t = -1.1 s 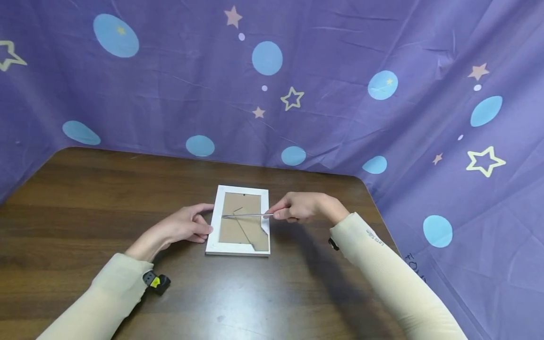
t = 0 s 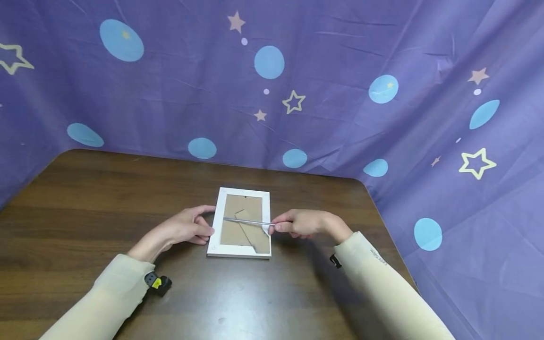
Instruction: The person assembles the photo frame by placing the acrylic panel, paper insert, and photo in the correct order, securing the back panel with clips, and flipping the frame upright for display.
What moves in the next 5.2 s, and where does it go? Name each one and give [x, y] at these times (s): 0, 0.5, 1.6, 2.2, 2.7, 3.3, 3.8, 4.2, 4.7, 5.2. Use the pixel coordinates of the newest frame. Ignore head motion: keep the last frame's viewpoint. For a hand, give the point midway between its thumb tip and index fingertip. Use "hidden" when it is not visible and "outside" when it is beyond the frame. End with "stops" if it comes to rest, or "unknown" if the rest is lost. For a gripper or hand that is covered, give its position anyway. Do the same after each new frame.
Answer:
screwdriver with black and yellow handle: [273, 224] [292, 216] [294, 230] [293, 232] [292, 233] [287, 234] [286, 235] [286, 239] stops
right hand: [266, 231] [286, 220] [290, 234] [290, 234] [287, 235] [292, 235] [283, 235] [289, 244] stops

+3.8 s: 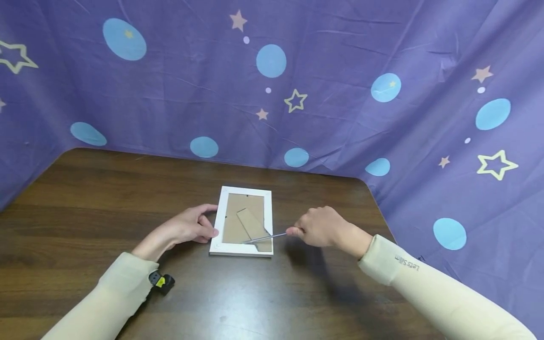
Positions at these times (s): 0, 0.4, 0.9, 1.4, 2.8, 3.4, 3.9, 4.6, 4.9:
screwdriver with black and yellow handle: [287, 234] [287, 238] [291, 240] [290, 239] [311, 223] [305, 220] [292, 206] [290, 205] [300, 211]
right hand: [285, 234] [291, 243] [296, 244] [295, 243] [315, 230] [309, 224] [298, 207] [296, 205] [305, 215]

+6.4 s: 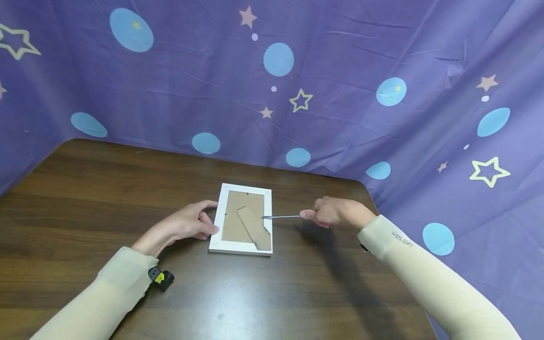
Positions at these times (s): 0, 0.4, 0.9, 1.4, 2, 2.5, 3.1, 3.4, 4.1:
screwdriver with black and yellow handle: [302, 216] [298, 211] [292, 205] [297, 212] [302, 223] [316, 212] [318, 208] [321, 208] [324, 203]
right hand: [308, 220] [305, 215] [296, 206] [303, 214] [307, 228] [316, 218] [314, 211] [317, 210] [319, 205]

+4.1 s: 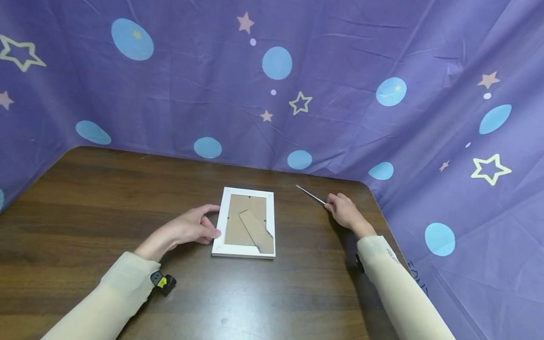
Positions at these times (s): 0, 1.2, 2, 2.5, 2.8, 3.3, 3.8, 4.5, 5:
rectangular photo frame: [246, 220] [246, 220] [246, 220] [247, 221] [246, 221] [246, 217] [246, 210] [247, 202] [250, 200]
left hand: [213, 222] [214, 222] [213, 223] [214, 223] [214, 223] [216, 217] [220, 209] [221, 200] [229, 201]
right hand: [322, 207] [308, 190] [268, 212] [262, 223] [261, 223] [260, 221] [258, 219] [255, 218] [252, 220]

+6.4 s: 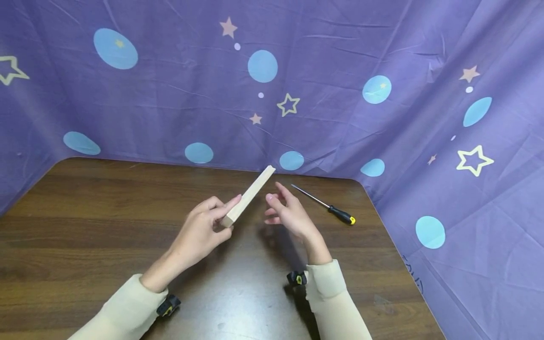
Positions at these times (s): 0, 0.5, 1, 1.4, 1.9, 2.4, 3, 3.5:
rectangular photo frame: [250, 196] [254, 207] [255, 212] [253, 216] [249, 219] [246, 219] [243, 222] [241, 221]
left hand: [229, 212] [240, 228] [245, 237] [245, 241] [228, 230] [219, 231] [216, 240] [214, 241]
right hand: [265, 189] [270, 186] [267, 190] [269, 194] [271, 198] [265, 202] [260, 208] [259, 213]

